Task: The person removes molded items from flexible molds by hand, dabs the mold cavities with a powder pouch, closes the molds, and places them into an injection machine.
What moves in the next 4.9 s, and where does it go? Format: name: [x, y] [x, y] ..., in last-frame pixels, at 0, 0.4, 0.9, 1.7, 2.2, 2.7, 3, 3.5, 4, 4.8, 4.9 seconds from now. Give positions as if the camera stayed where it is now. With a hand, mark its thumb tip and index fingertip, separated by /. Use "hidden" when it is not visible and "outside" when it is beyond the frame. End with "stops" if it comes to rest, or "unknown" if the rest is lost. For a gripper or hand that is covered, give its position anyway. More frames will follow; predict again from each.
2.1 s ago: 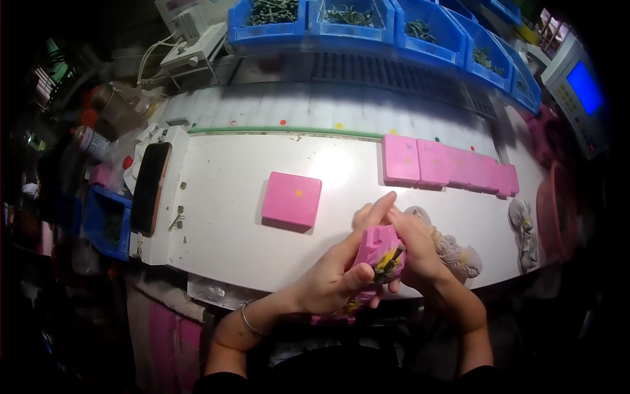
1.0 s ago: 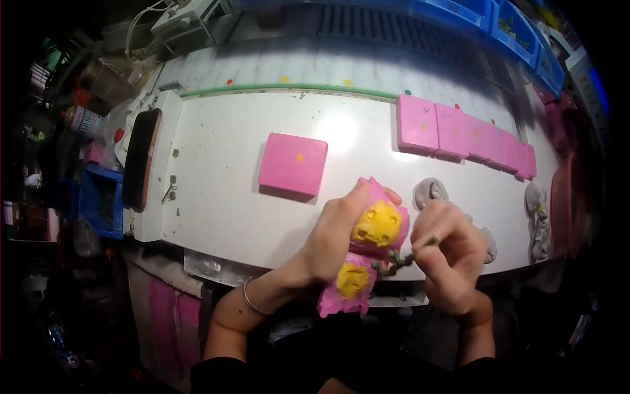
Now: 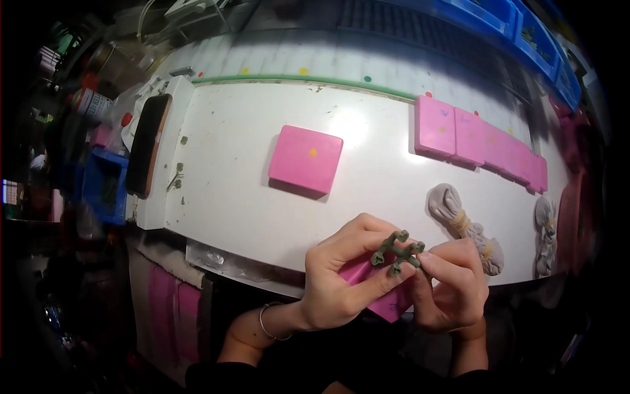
pink rubber mold with yellow cavity: [379, 289] [380, 289] [382, 287] [374, 299] [367, 304] [349, 260] [340, 241] [414, 294] [402, 258] stops
green branched wax piece: [399, 252] [402, 261] [404, 262] [392, 267] [392, 260] hidden hidden hidden hidden hidden hidden
gray cloth powder pouch: [466, 229] [466, 229] [466, 229] [466, 229] [466, 229] [466, 229] [466, 229] [466, 229] [464, 208] [441, 225] [443, 221]
left hand: [404, 270]/[406, 245] [411, 276]/[414, 256] [410, 273]/[416, 254] [393, 284]/[395, 271] [386, 274]/[394, 263] [297, 180]/[342, 199] [284, 174]/[338, 182] [420, 326]/[439, 207] [392, 195]/[422, 195] [390, 180]/[426, 190] [392, 180]/[428, 194]
right hand: [406, 267]/[422, 253] [408, 268]/[423, 253] [407, 266]/[424, 252] [417, 300]/[418, 301] [410, 268]/[395, 235] outside [333, 194]/[310, 152] [430, 204]/[401, 239] [460, 254]/[465, 205] [435, 256]/[428, 217] [437, 256]/[432, 214]

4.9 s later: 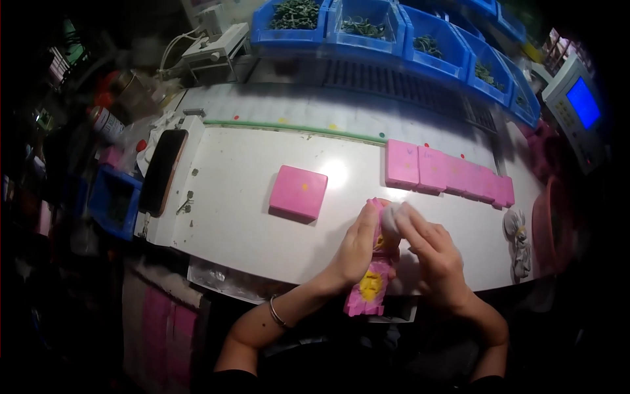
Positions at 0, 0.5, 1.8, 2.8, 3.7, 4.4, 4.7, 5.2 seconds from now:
pink rubber mold with yellow cavity: [374, 262] [373, 257] [372, 259] [374, 256] [380, 238] [401, 244] [363, 241] [361, 232]
gray cloth powder pouch: [406, 229] [408, 233] [399, 236] [410, 243] [391, 258] [430, 246] stops
left hand: [364, 201]/[395, 213] [361, 198]/[388, 207] [365, 198]/[387, 205] [366, 204]/[391, 211] [367, 199]/[384, 212] [413, 251]/[407, 221] [370, 223]/[380, 223] [346, 198]/[371, 198]
right hand: [406, 260]/[395, 223] [407, 261]/[396, 224] [398, 257]/[384, 233] [404, 261]/[393, 238] [408, 282]/[384, 255] [425, 257]/[424, 235] [566, 157]/[570, 147] [585, 162]/[585, 150]

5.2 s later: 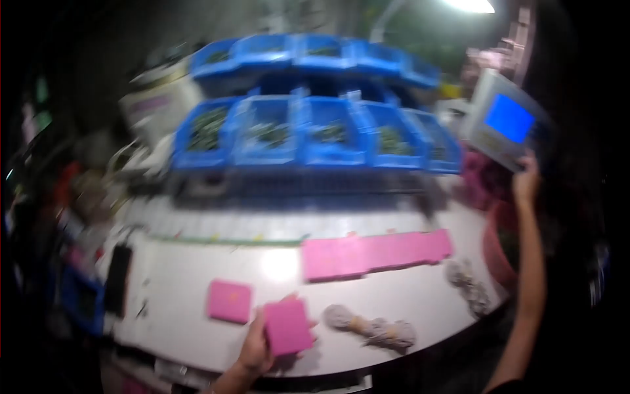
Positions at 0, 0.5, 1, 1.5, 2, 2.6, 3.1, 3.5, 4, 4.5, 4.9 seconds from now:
pink rubber mold with yellow cavity: [287, 327] [156, 198] [161, 189] [174, 175] stops
square pink rubber mold with yellow dot: [229, 300] [229, 300] [229, 300] [229, 300] [229, 300] [229, 300] [229, 300] [240, 329] [281, 347] [280, 347] [287, 347]
pale pink rubber mold block: hidden hidden hidden hidden [126, 308] [101, 379] [99, 376] [95, 372] hidden hidden hidden
yellow and pink mold insert: hidden hidden hidden hidden hidden hidden hidden hidden hidden [267, 340] [280, 342]
left hand: [261, 306]/[290, 298] [154, 200]/[154, 203] [168, 201]/[157, 196] [225, 167]/[220, 160] [132, 319]/[119, 299] [108, 373]/[97, 372] [91, 361]/[78, 355] [220, 349]/[196, 307] [286, 369]/[279, 321] [269, 354]/[266, 315] [274, 333]/[278, 331]
right hand: [525, 170]/[522, 159] [494, 180]/[495, 161] [383, 235]/[377, 231] [359, 245]/[351, 234] [359, 241]/[354, 231] [334, 275]/[327, 257] [248, 328]/[231, 282] [258, 347]/[236, 320] [273, 360]/[280, 307] [300, 353]/[278, 324] [289, 346]/[284, 333]

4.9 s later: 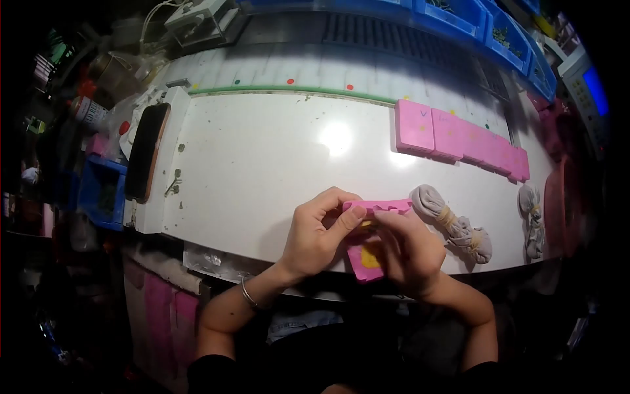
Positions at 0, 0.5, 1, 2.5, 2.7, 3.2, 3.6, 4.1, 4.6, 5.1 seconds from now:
square pink rubber mold with yellow dot: [374, 234] [374, 231] [373, 228] [375, 197] stops
yellow and pink mold insert: [368, 225] [368, 225] [366, 224] [400, 229] [403, 229] [375, 236] [389, 239] [391, 237] [371, 226] [373, 206]
green branched wax piece: hidden hidden hidden [406, 227] [397, 226] [396, 210] [403, 219] hidden hidden hidden
left hand: [363, 211]/[363, 209] [359, 197]/[361, 205] [355, 193]/[356, 199] [387, 227]/[393, 217] [379, 217]/[383, 210] [378, 207]/[379, 200] [393, 220]/[394, 209] [392, 229]/[394, 214] [378, 227]/[378, 211] [386, 204]/[379, 204]
right hand: [377, 232]/[383, 211] [381, 232]/[385, 222] [376, 233]/[384, 221] [413, 214]/[415, 202] [436, 210]/[434, 203] [381, 262]/[382, 253] [395, 236]/[415, 208] [404, 225]/[407, 216] [395, 211]/[401, 205] [393, 219]/[396, 213]

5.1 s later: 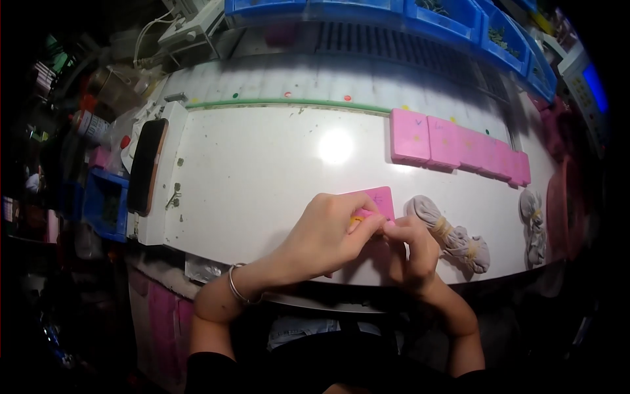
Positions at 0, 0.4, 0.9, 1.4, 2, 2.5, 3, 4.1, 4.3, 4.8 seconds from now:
yellow and pink mold insert: [364, 221] [359, 212] [371, 208] [365, 210] [364, 212] [354, 209] [347, 210] [350, 202] [351, 200] [352, 195]
left hand: [377, 219]/[370, 218] [377, 212]/[374, 217] [371, 226]/[402, 211] [368, 228]/[394, 217] [375, 231]/[396, 219] [373, 222]/[383, 217] [369, 222]/[376, 216] [368, 204]/[372, 198] [367, 202]/[369, 198] [364, 194]/[367, 196]
right hand: [385, 232]/[387, 227] [385, 235]/[387, 226] [384, 242]/[383, 226] [383, 246]/[380, 227] [385, 241]/[383, 225] [384, 239]/[383, 225] [385, 242]/[385, 228] [394, 241]/[387, 230] [396, 241]/[392, 231] [397, 255]/[403, 225]

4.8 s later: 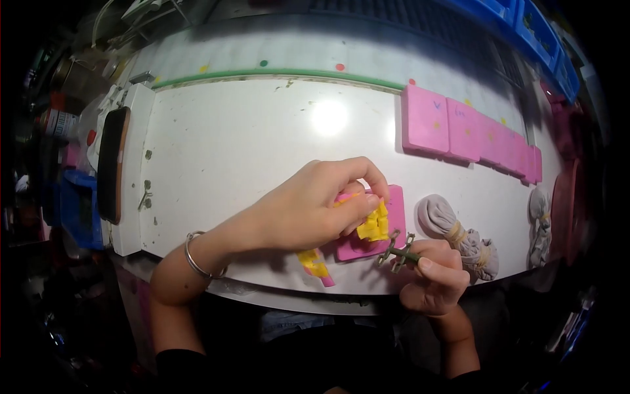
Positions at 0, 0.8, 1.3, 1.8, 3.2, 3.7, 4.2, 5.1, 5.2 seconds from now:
square pink rubber mold with yellow dot: [372, 225] [372, 225] [372, 225] [372, 225] [372, 225] [372, 225] [376, 222] [387, 250] [388, 238]
yellow and pink mold insert: [364, 219] [326, 212] [340, 218] [339, 220] [295, 172] stops
green branched wax piece: [399, 253] [443, 242] [432, 254] [434, 252] [452, 366] [461, 364] [579, 212] hidden hidden
left hand: [374, 203]/[376, 202] [352, 191]/[356, 196] [364, 214]/[376, 205] [366, 221]/[382, 203] [432, 372]/[469, 337] [445, 371]/[471, 337] [389, 247]/[382, 194] [384, 294]/[396, 229] [386, 286]/[401, 226]
right hand: [406, 269]/[424, 254] [463, 241]/[468, 235] [430, 266]/[466, 262] [440, 265]/[469, 260] [467, 362]/[492, 354] [469, 363]/[493, 355] [583, 218]/[582, 215] [461, 261]/[463, 226] [464, 270]/[463, 242]

